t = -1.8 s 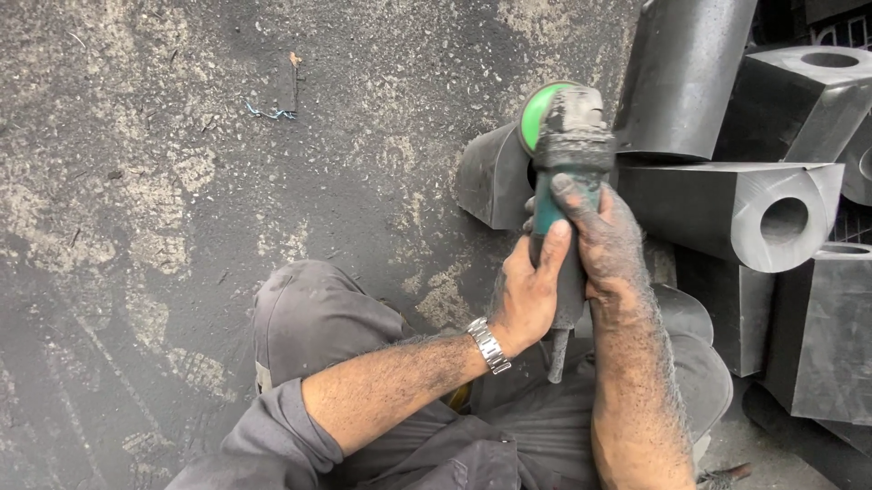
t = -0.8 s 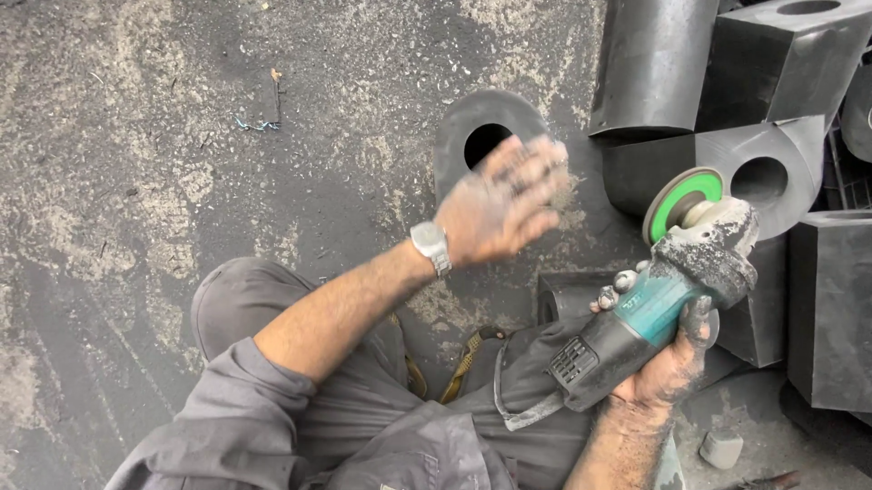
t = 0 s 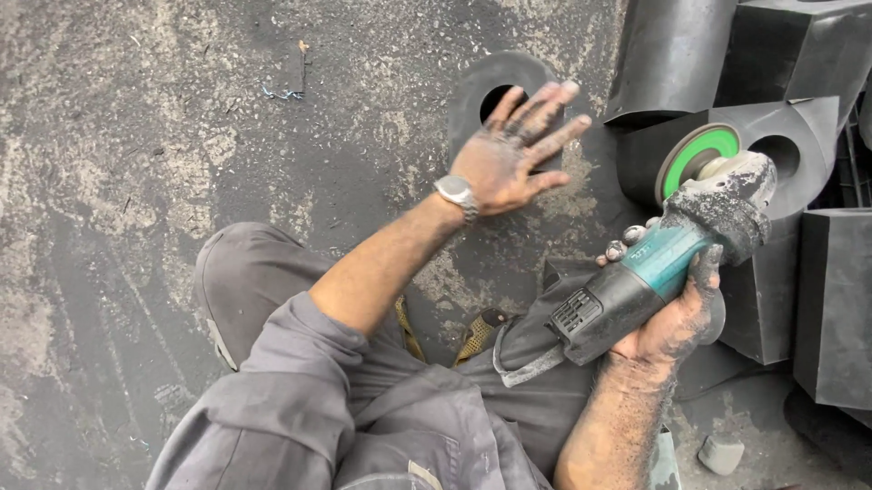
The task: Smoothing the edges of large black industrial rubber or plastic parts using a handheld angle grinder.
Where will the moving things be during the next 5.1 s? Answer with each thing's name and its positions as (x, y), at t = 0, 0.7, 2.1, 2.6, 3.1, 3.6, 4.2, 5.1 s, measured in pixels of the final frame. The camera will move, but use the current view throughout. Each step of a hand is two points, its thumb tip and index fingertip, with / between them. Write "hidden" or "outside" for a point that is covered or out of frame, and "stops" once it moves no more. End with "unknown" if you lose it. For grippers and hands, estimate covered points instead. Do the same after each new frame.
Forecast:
teal angle grinder with green disc: (664, 256) (656, 240) (628, 233) (626, 242) (612, 222) (544, 220) (499, 224) (465, 215)
black D-shaped block with round bore: (501, 109) (489, 120) (375, 139) (414, 101) (480, 90) (467, 100) stops
left hand: (558, 171)/(569, 108) (511, 158)/(488, 142) (465, 180)/(458, 166) (434, 133)/(446, 106) (482, 155)/(491, 94) (490, 203)/(480, 198) (483, 244)/(495, 254) (434, 231)/(465, 233)
right hand: (719, 257)/(655, 227) (711, 239)/(649, 214) (673, 224)/(620, 203) (670, 236)/(615, 215) (654, 211)/(601, 202) (569, 198)/(542, 202) (497, 213)/(496, 213) (449, 204)/(464, 203)

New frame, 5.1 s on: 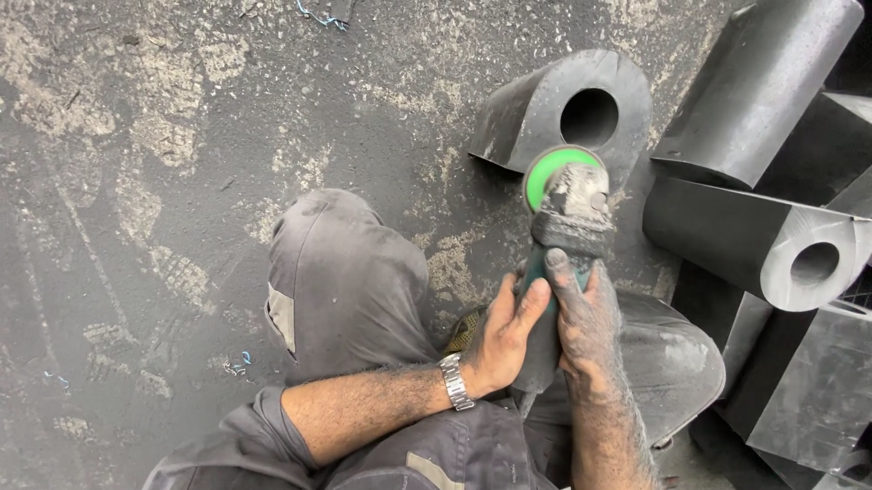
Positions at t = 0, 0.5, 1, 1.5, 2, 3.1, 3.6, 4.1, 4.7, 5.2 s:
teal angle grinder with green disc: (559, 265) (563, 258) (547, 260) (556, 256) (559, 238) (560, 274) (575, 280) (593, 296) (564, 263) (540, 253)
left hand: (534, 282)/(541, 274) (538, 279)/(543, 273) (528, 275)/(521, 262) (540, 272)/(539, 266) (543, 263)/(542, 257) (544, 299)/(542, 288) (563, 305)/(552, 290) (584, 329)/(569, 317) (544, 288)/(535, 279) (526, 281)/(521, 282)
right hand: (553, 255)/(550, 245) (558, 248)/(557, 238) (546, 245)/(545, 233) (558, 242)/(556, 233) (559, 230)/(555, 218) (562, 273)/(559, 267) (580, 282)/(575, 270) (596, 297)/(584, 281) (570, 254)/(546, 245) (544, 245)/(525, 240)

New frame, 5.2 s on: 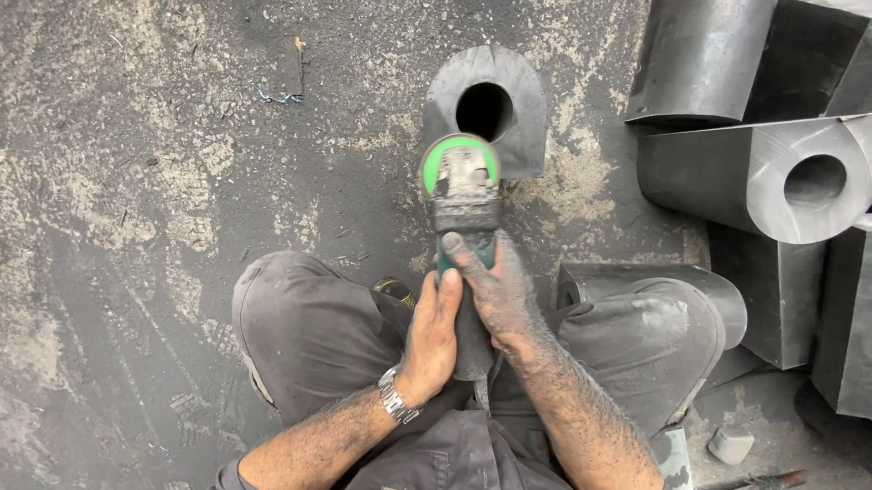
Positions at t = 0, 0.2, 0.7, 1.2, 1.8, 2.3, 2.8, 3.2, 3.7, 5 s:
teal angle grinder with green disc: (466, 248) (473, 245) (496, 225) (494, 194) (479, 257) (505, 250) (494, 255) (493, 258) (483, 262) (495, 227)
left hand: (453, 278)/(468, 280) (450, 272)/(468, 270) (475, 257)/(484, 256) (475, 230)/(481, 241) (469, 281)/(467, 267) (494, 272)/(487, 264) (482, 279)/(478, 271) (482, 281)/(478, 278) (469, 289)/(476, 286) (474, 254)/(475, 256)
right hand: (452, 240)/(454, 239) (465, 236)/(463, 235) (488, 213)/(483, 216) (484, 187)/(475, 200) (474, 243)/(469, 237) (502, 230)/(490, 231) (494, 238)/(478, 236) (492, 245)/(476, 245) (483, 255)/(471, 249) (492, 215)/(475, 221)

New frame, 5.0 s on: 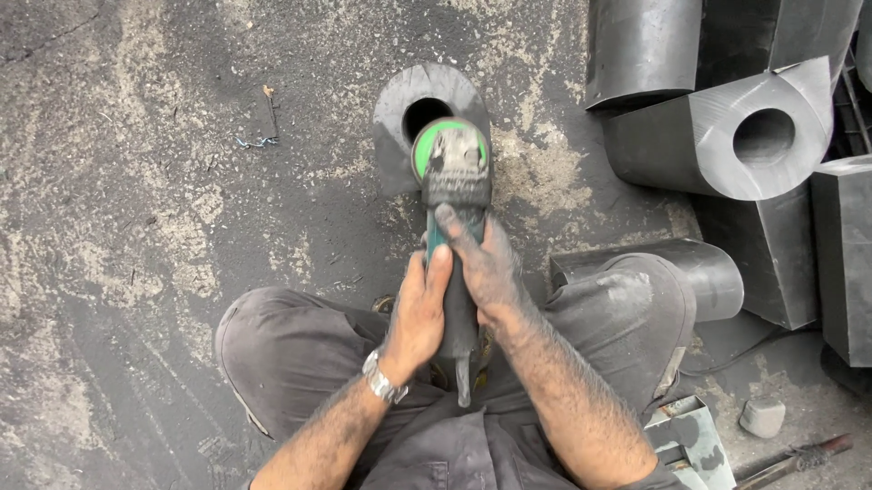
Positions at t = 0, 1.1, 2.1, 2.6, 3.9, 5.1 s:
teal angle grinder with green disc: (455, 227) (404, 154) (421, 155) (437, 164) (488, 192) (485, 186)
left hand: (437, 256)/(446, 259) (380, 173)/(404, 201) (392, 172)/(415, 199) (414, 190)/(422, 217) (474, 215)/(485, 236) (467, 208)/(487, 227)
right hand: (445, 216)/(438, 225) (393, 134)/(397, 141) (406, 139)/(415, 143) (431, 154)/(430, 163) (491, 178)/(483, 178) (481, 172)/(480, 170)

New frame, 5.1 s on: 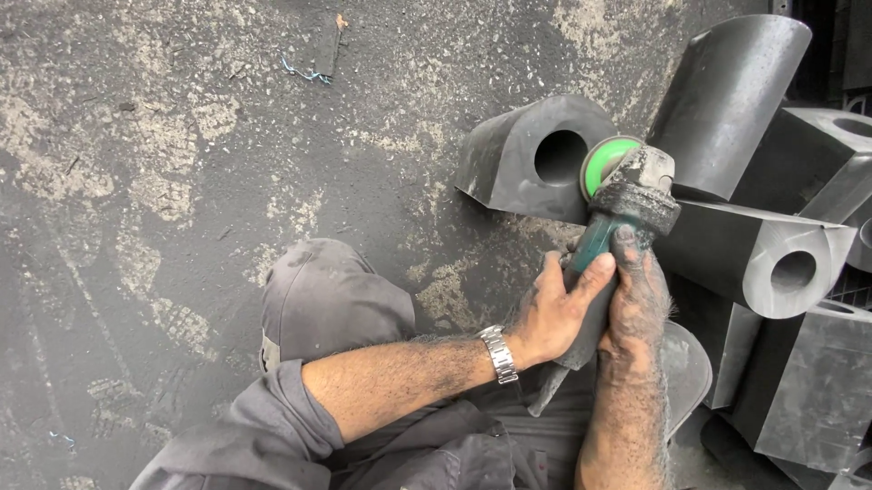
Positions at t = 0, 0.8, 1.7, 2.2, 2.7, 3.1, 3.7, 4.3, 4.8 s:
teal angle grinder with green disc: (609, 242) (605, 274) (591, 294) (587, 277) (594, 289) (562, 271) (557, 286) (560, 241) (558, 215)
left hand: (605, 264)/(576, 272) (605, 293)/(575, 285) (592, 313)/(565, 301) (586, 304)/(560, 300) (590, 316)/(567, 309) (557, 307)/(547, 304) (553, 315)/(540, 301) (556, 279)/(547, 278) (551, 247)/(546, 244)
right hand: (621, 232)/(599, 223) (626, 259)/(602, 246) (608, 281)/(588, 272) (605, 274)/(588, 266) (603, 286)/(586, 275) (569, 278)/(560, 262) (567, 283)/(558, 265) (571, 250)/(558, 239) (559, 213)/(552, 202)

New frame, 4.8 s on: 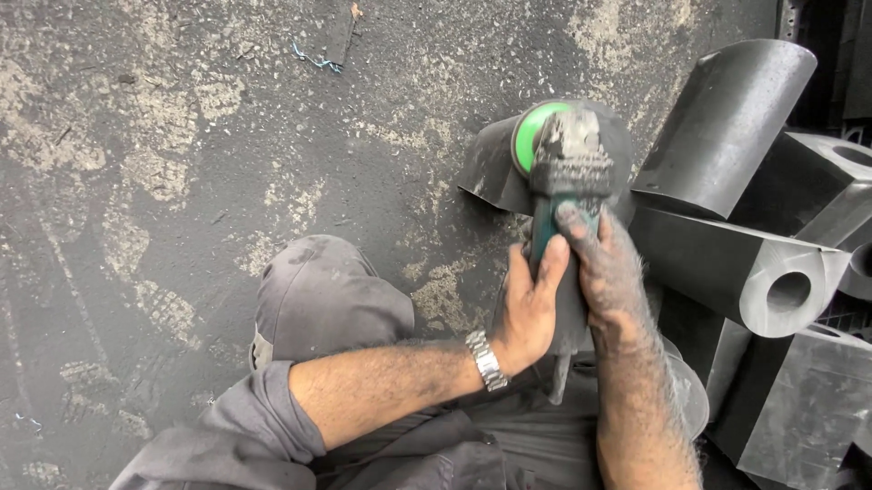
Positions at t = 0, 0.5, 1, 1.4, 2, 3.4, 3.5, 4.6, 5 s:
teal angle grinder with green disc: (567, 218) (563, 224) (593, 208) (589, 207) (600, 201) (616, 216) (602, 222) (616, 215) (604, 209)
left hand: (559, 249)/(551, 247) (558, 260)/(550, 257) (589, 241)/(570, 238) (592, 239)/(567, 236) (605, 236)/(576, 234) (630, 260)/(595, 245) (619, 264)/(586, 244) (631, 259)/(603, 253) (625, 249)/(597, 252)
right hand: (569, 216)/(560, 205) (562, 231)/(554, 219) (602, 206)/(586, 200) (602, 194)/(585, 191) (618, 192)/(593, 187) (633, 195)/(613, 197) (616, 201)/(605, 195) (622, 192)/(611, 195) (612, 182)/(608, 180)

